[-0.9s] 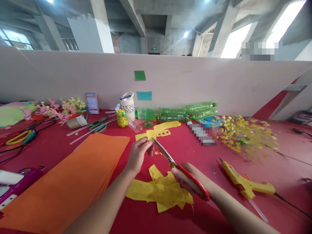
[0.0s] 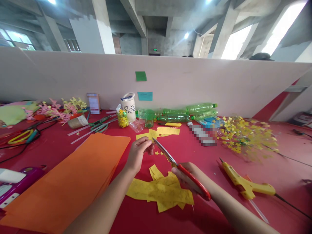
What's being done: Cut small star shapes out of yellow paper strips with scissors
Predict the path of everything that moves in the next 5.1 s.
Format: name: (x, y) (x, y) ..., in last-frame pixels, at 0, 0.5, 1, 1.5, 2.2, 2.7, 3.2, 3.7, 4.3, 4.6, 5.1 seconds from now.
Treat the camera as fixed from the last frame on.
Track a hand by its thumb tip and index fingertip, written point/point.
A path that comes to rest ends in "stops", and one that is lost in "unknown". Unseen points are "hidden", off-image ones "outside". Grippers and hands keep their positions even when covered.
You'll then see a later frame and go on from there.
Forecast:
L-shaped yellow paper strip: (162, 132) (167, 138) (166, 145) (163, 147) (161, 151) (161, 153) (159, 154) (159, 154) (166, 147) (166, 147) (165, 151)

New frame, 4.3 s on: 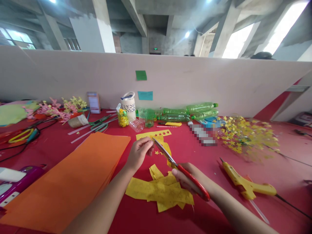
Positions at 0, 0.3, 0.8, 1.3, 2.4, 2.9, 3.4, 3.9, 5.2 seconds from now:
red-handled scissors: (178, 166) (178, 166) (180, 166) (179, 166) (179, 166) (178, 166) (187, 151) (197, 147) (188, 151)
L-shaped yellow paper strip: (166, 147) (166, 147) (165, 150) (166, 146) (166, 146) (166, 146) (161, 156) (182, 158) (174, 163)
left hand: (153, 141)/(154, 150) (153, 140)/(154, 148) (152, 142)/(154, 150) (153, 141)/(154, 149) (153, 142)/(154, 151) (153, 142)/(154, 151) (152, 142)/(153, 151) (162, 150)/(161, 159) (174, 155)/(174, 158)
right hand: (170, 172)/(182, 179) (170, 168)/(180, 180) (171, 174)/(185, 179) (171, 169)/(184, 179) (170, 167)/(183, 181) (169, 171)/(183, 179) (176, 159)/(183, 165) (182, 155)/(188, 155) (176, 161)/(181, 159)

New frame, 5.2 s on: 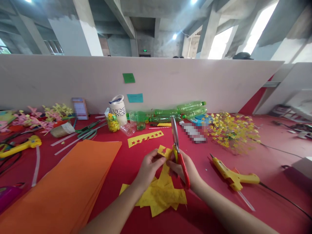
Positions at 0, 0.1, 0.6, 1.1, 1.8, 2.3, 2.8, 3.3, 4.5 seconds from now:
red-handled scissors: (179, 151) (179, 152) (180, 151) (177, 154) (176, 155) (172, 165) stops
L-shaped yellow paper strip: (166, 165) (165, 166) (161, 165) (163, 165) (149, 156) (143, 154) (146, 157) stops
left hand: (165, 157)/(166, 159) (166, 157)/(166, 160) (165, 154)/(165, 157) (166, 159)/(166, 164) (152, 148)/(152, 153) (146, 144)/(145, 147) (148, 146)/(147, 150) stops
right hand: (167, 163)/(172, 160) (167, 163)/(172, 161) (167, 160)/(174, 161) (168, 162)/(174, 165) (167, 161)/(176, 165) (165, 172)/(179, 175) (165, 173)/(175, 178) stops

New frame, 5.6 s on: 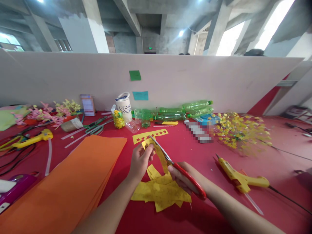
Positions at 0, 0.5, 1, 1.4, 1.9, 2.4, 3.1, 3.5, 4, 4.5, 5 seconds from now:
L-shaped yellow paper strip: (158, 151) (157, 155) (155, 154) (158, 153) (158, 150) (158, 150) (149, 151) (145, 144) (142, 146) stops
left hand: (153, 144)/(153, 152) (151, 145)/(150, 155) (150, 144)/(148, 154) (151, 143)/(151, 154) (153, 144)/(154, 153) (152, 144)/(153, 154) (150, 141)/(149, 144) (149, 139)/(148, 145) (148, 143)/(145, 148) stops
right hand: (166, 167)/(176, 178) (168, 172)/(181, 178) (168, 169)/(180, 178) (167, 166)/(177, 177) (165, 165)/(174, 179) (164, 169)/(176, 179) (165, 168)/(179, 176) (166, 169)/(179, 176) (172, 170)/(183, 175) stops

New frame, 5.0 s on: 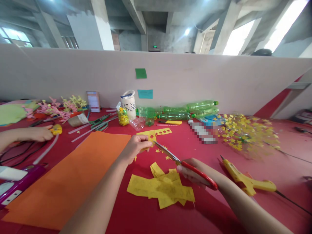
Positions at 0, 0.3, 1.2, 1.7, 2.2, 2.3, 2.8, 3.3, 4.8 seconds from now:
L-shaped yellow paper strip: (147, 145) (147, 145) (149, 145) (153, 146) (153, 146) (153, 146) (156, 140) (144, 135) (146, 128)
left hand: (153, 143)/(149, 147) (153, 144)/(148, 148) (154, 139)/(152, 145) (156, 139)/(155, 144) (156, 139)/(155, 143) (156, 139)/(155, 143) (152, 136)/(151, 135) (156, 138)/(160, 144) (152, 138)/(153, 144)
right hand: (177, 170)/(188, 176) (177, 171)/(189, 176) (175, 168)/(186, 175) (173, 166)/(185, 177) (171, 164)/(182, 177) (171, 164)/(183, 177) (173, 160)/(184, 173) (171, 163)/(183, 175) (171, 167)/(185, 175)

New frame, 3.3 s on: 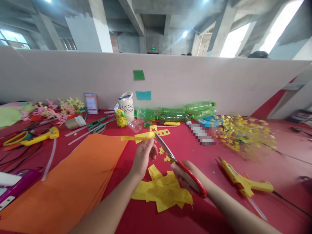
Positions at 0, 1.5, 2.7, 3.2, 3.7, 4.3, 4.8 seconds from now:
L-shaped yellow paper strip: (142, 137) (144, 130) (143, 131) (139, 137) (138, 137) (141, 133) (146, 131)
left hand: (153, 140)/(158, 146) (150, 140)/(151, 146) (151, 140)/(151, 147) (152, 141)/(154, 150) (153, 141)/(155, 150) (151, 140)/(152, 146) (149, 140)/(150, 145)

